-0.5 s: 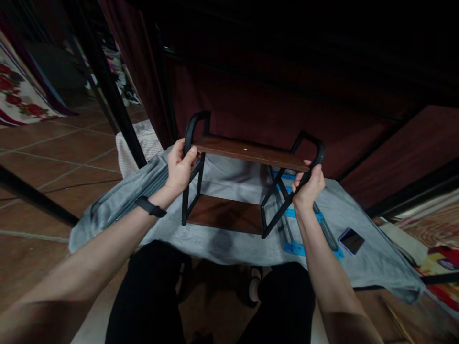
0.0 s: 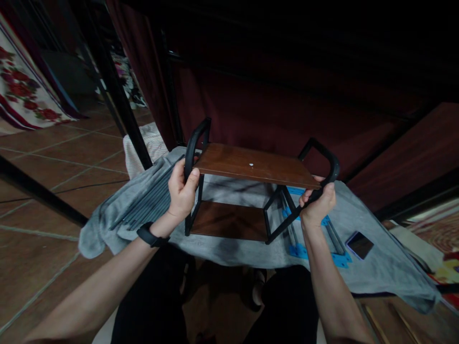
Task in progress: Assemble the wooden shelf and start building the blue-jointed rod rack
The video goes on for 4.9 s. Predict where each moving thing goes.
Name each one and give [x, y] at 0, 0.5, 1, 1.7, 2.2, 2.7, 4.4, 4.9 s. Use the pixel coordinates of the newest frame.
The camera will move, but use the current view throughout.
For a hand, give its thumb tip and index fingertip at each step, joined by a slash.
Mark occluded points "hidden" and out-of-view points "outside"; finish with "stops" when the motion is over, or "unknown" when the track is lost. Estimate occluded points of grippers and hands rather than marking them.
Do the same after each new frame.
two-tier wooden shelf with black metal frame: [254, 167] [259, 170] [259, 170] [243, 166] [240, 166] [241, 167] [238, 164] [236, 161]
left hand: [198, 170]/[195, 159] [200, 178]/[195, 162] [198, 182]/[189, 161] [179, 178]/[168, 156] [179, 177]/[166, 157] [184, 181]/[170, 161] [194, 182]/[181, 151] [193, 179]/[190, 159]
right hand: [333, 183]/[315, 180] [338, 191]/[320, 185] [338, 197]/[317, 187] [311, 188]/[310, 195] [319, 190]/[314, 198] [330, 195]/[322, 204] [296, 225]/[291, 210] [281, 234]/[273, 233]

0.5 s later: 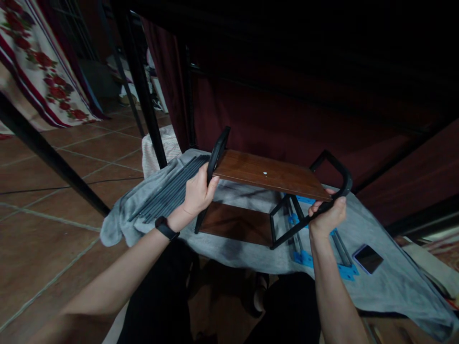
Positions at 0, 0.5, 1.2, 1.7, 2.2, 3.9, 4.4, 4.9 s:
two-tier wooden shelf with black metal frame: [268, 175] [269, 176] [254, 170] [251, 170] [252, 171] [249, 168] [246, 165] [252, 168]
left hand: [217, 179]/[212, 165] [214, 183]/[207, 163] [197, 178]/[189, 158] [197, 177]/[187, 159] [202, 181]/[191, 162] [211, 182]/[202, 154] [210, 180]/[209, 162] [215, 183]/[216, 163]
right hand: [345, 199]/[329, 192] [345, 205]/[325, 194] [319, 194]/[318, 202] [327, 197]/[322, 205] [338, 203]/[330, 211] [303, 230]/[298, 216] [287, 238]/[279, 237] [278, 248]/[277, 251]

